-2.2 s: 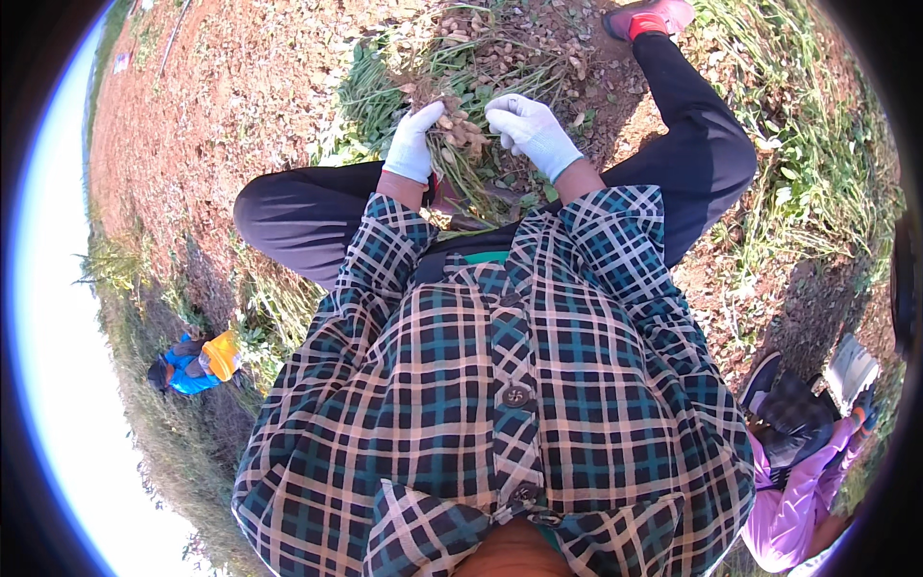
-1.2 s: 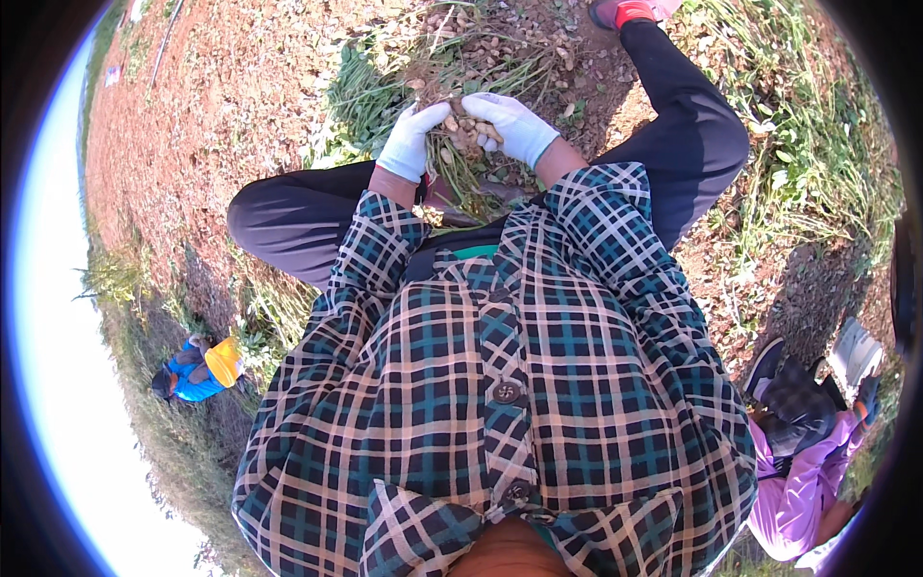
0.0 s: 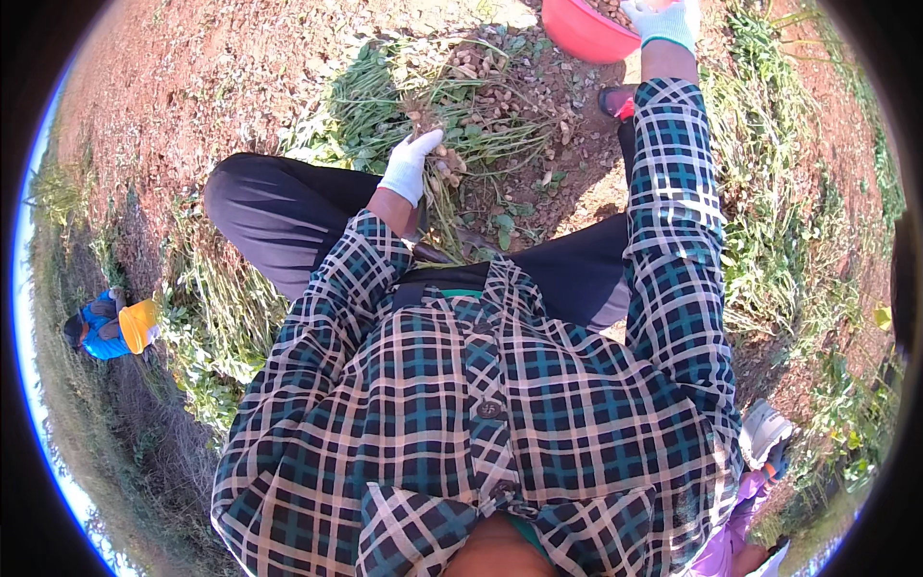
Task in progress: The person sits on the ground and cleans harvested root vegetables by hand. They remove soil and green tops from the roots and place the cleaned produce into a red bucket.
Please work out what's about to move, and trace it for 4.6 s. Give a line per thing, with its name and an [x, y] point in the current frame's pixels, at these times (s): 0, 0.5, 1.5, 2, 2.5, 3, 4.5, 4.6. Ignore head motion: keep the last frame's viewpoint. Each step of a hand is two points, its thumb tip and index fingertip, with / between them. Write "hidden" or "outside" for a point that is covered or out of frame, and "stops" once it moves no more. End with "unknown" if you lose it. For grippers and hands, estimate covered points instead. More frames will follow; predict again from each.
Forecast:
left hand: [434, 131]/[435, 148] [432, 122]/[440, 133] [432, 117]/[436, 134] [442, 121]/[445, 138] [426, 118]/[428, 134] [431, 119]/[431, 136] [426, 119]/[459, 126] [429, 119]/[460, 123]
right hand: outside [456, 182]/[451, 179] [500, 171]/[481, 174] [459, 173]/[455, 170] [484, 161]/[476, 160] [472, 168]/[462, 177] [559, 130]/[532, 128] [548, 132]/[525, 133]

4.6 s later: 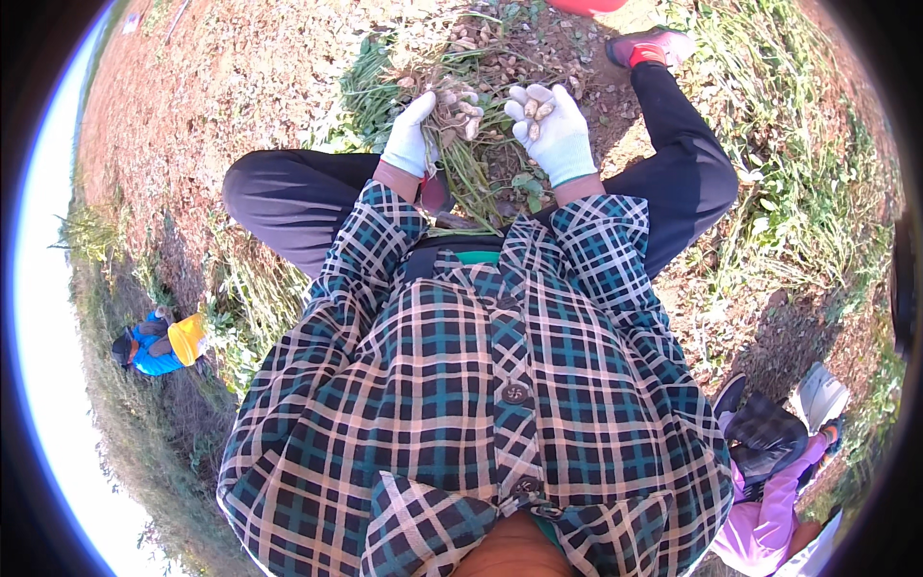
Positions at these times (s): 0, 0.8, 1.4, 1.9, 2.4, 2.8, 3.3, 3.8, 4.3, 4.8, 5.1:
uprooted peanut plant bunch: [450, 144] [453, 148] [422, 128] [474, 117] [480, 108] [465, 120] [465, 139] [478, 145] [476, 141] [474, 147] [463, 145]
handful of peanut pods: [537, 115] [572, 72] hidden hidden hidden hidden hidden hidden hidden hidden hidden
left hand: [430, 89]/[465, 89] [453, 104]/[459, 106] [377, 66]/[391, 77] [463, 46]/[483, 55] [447, 61]/[476, 60] [449, 70]/[470, 78] [467, 79]/[475, 90] [488, 99]/[503, 106] [472, 88]/[489, 97] [481, 104]/[481, 100] [456, 86]/[471, 95]
right hand: [558, 85]/[534, 89] [596, 43]/[578, 42] [781, 151]/[759, 124] [797, 241]/[794, 209] [475, 144]/[485, 136] [465, 155]/[475, 140] [524, 99]/[520, 103] [515, 112]/[509, 117] [508, 113]/[514, 102] [490, 136]/[492, 138] [522, 119]/[500, 111]

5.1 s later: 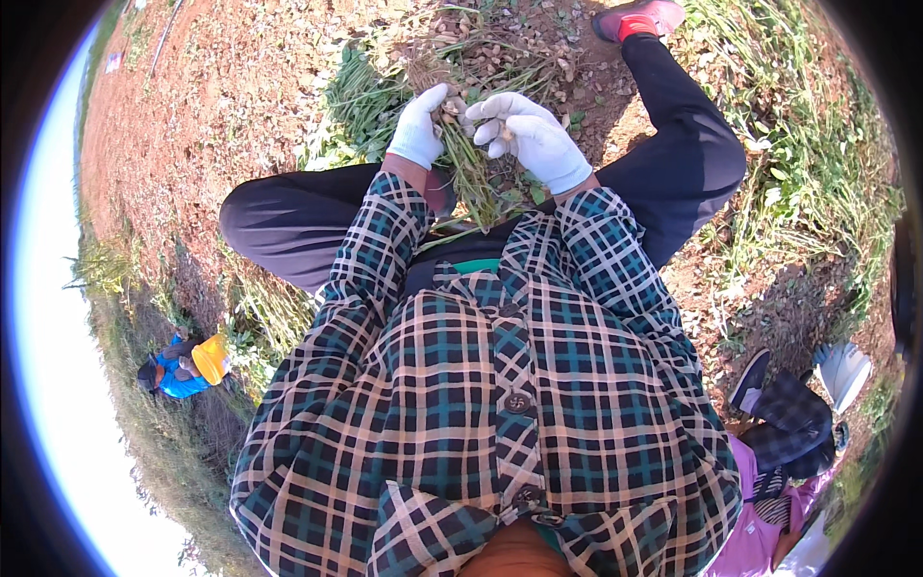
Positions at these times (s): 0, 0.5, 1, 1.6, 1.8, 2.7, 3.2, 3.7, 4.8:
uprooted peanut plant bunch: [456, 144] [472, 146] [464, 155] [468, 147] [479, 147] [407, 127] [139, 307] [285, 261] hidden
uprooted peanut plant bunch: hidden hidden hidden hidden hidden [477, 80] [477, 80] [477, 80] [552, 89]
handful of peanut pods: [506, 134] hidden hidden [533, 94] [531, 97] hidden hidden [567, 135] hidden
left hand: [439, 86]/[456, 92] [479, 104]/[486, 98] [478, 112]/[474, 101] [482, 120]/[490, 117] [496, 123]/[504, 124] [343, 73]/[356, 81] [127, 284]/[116, 299] [215, 184]/[196, 182] [385, 40]/[373, 11]
right hand: [508, 113]/[484, 107] [472, 131]/[477, 118] [484, 143]/[497, 150] [550, 69]/[520, 74] [548, 67]/[506, 75] [498, 139]/[500, 142] [519, 107]/[517, 118] [577, 103]/[565, 115] [608, 92]/[597, 76]

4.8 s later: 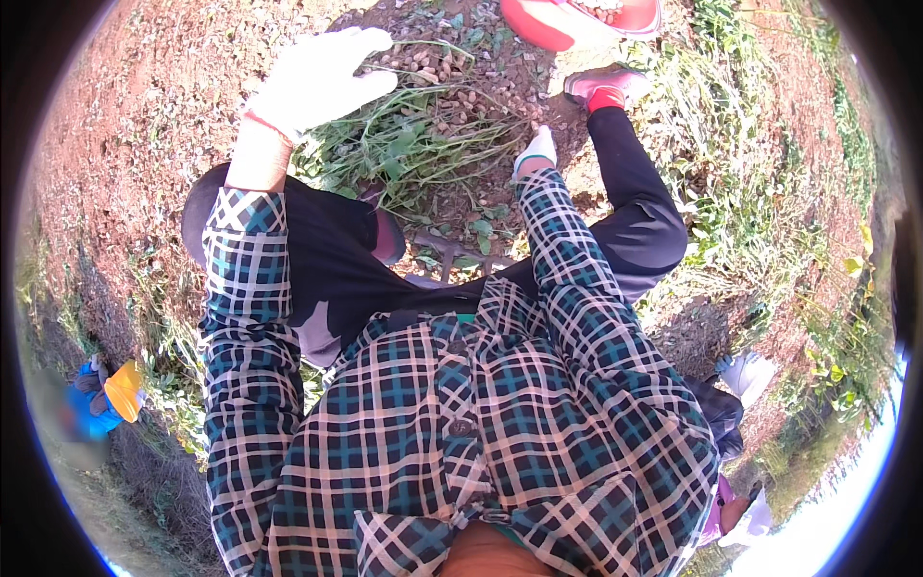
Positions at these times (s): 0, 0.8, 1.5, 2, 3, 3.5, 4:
uprooted peanut plant bunch: [490, 133] [474, 130] [427, 114] [427, 127] [405, 156] [425, 183] [416, 181]
left hand: [377, 82]/[370, 47] [474, 109]/[477, 103] [432, 94]/[434, 107] [430, 116]/[452, 116] [433, 126]/[426, 113] [449, 166]/[429, 158] [440, 159]/[435, 143]
right hand: [544, 142]/[535, 125] [495, 174]/[500, 158] [480, 149]/[540, 125] [436, 164]/[442, 137] [404, 216]/[408, 198] [452, 165]/[455, 145] [571, 144]/[551, 146]

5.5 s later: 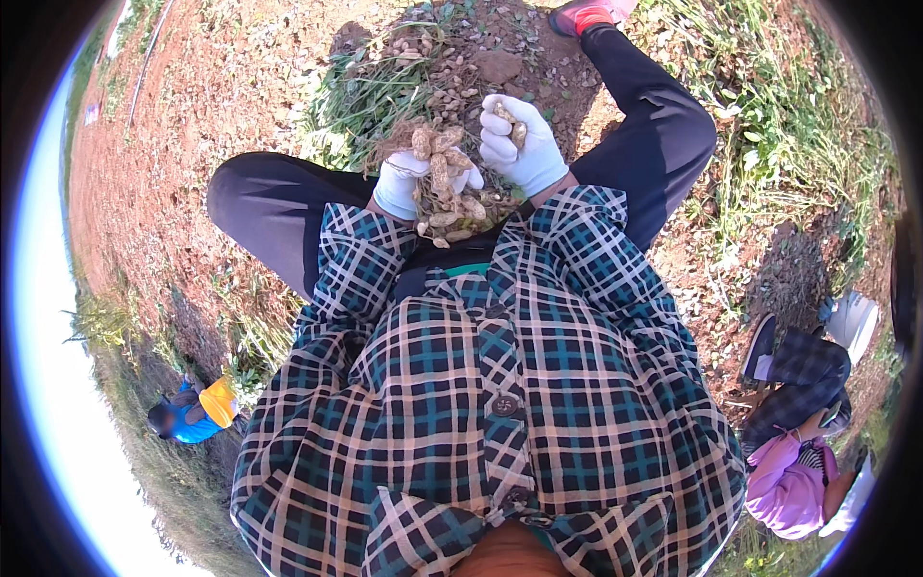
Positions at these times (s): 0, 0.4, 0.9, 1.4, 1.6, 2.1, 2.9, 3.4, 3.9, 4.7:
uprooted peanut plant bunch: [447, 180] [450, 171] [457, 168] [458, 164] [460, 166] [456, 158] [451, 155] [462, 152] [465, 159] [463, 165]
handful of peanut pods: [512, 125] [503, 132] [490, 127] [477, 123] [491, 121] [525, 117] [549, 35] hidden hidden hidden
left hand: [413, 154]/[468, 148] [426, 133]/[463, 138] [437, 124]/[465, 121] [442, 128]/[465, 123] [442, 141]/[463, 139] [434, 119]/[448, 128] [436, 120]/[449, 124] [450, 124]/[460, 120] [455, 129]/[474, 131] [442, 123]/[459, 123]
right hand: [510, 98]/[488, 106] [496, 107]/[480, 99] [460, 142]/[465, 112] [456, 138]/[460, 108] [470, 126]/[459, 120] [533, 87]/[522, 97] [561, 7]/[540, 15] outside [468, 94]/[471, 93] [463, 117]/[459, 119]

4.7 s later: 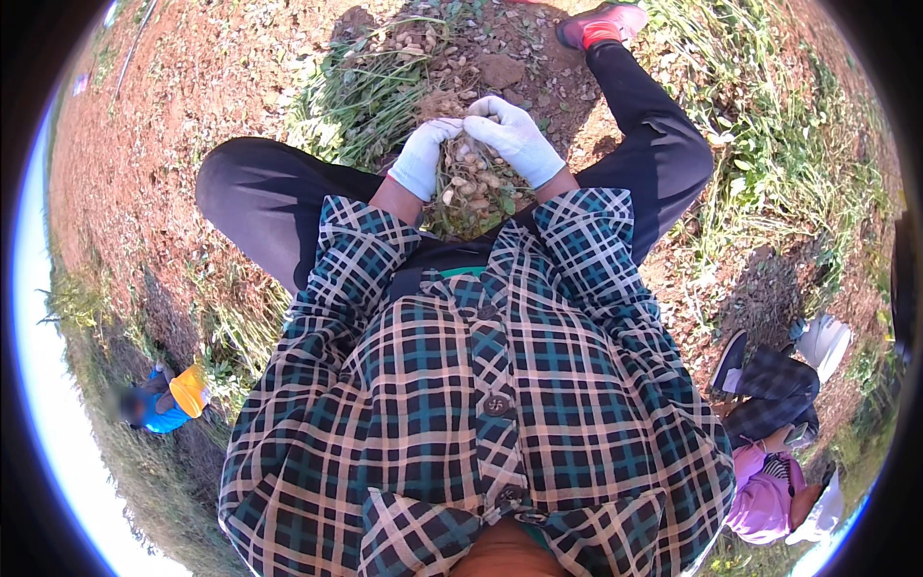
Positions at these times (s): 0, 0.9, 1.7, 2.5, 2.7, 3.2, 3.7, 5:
uprooted peanut plant bunch: [464, 167] [461, 179] [442, 156] [449, 106] [462, 107] [445, 136] [464, 149] [473, 136]
left hand: [447, 123]/[464, 124] [458, 152]/[472, 154] [430, 102]/[436, 99] [403, 67]/[423, 67] [448, 92]/[452, 91] [441, 109]/[439, 93] [474, 125]/[469, 107] [478, 113]/[463, 101]
right hand: [473, 120]/[468, 121] [476, 136]/[469, 131] outside [457, 145]/[474, 134] [458, 142]/[472, 130] [473, 152]/[473, 137] [471, 131]/[475, 113] [480, 127]/[487, 128]

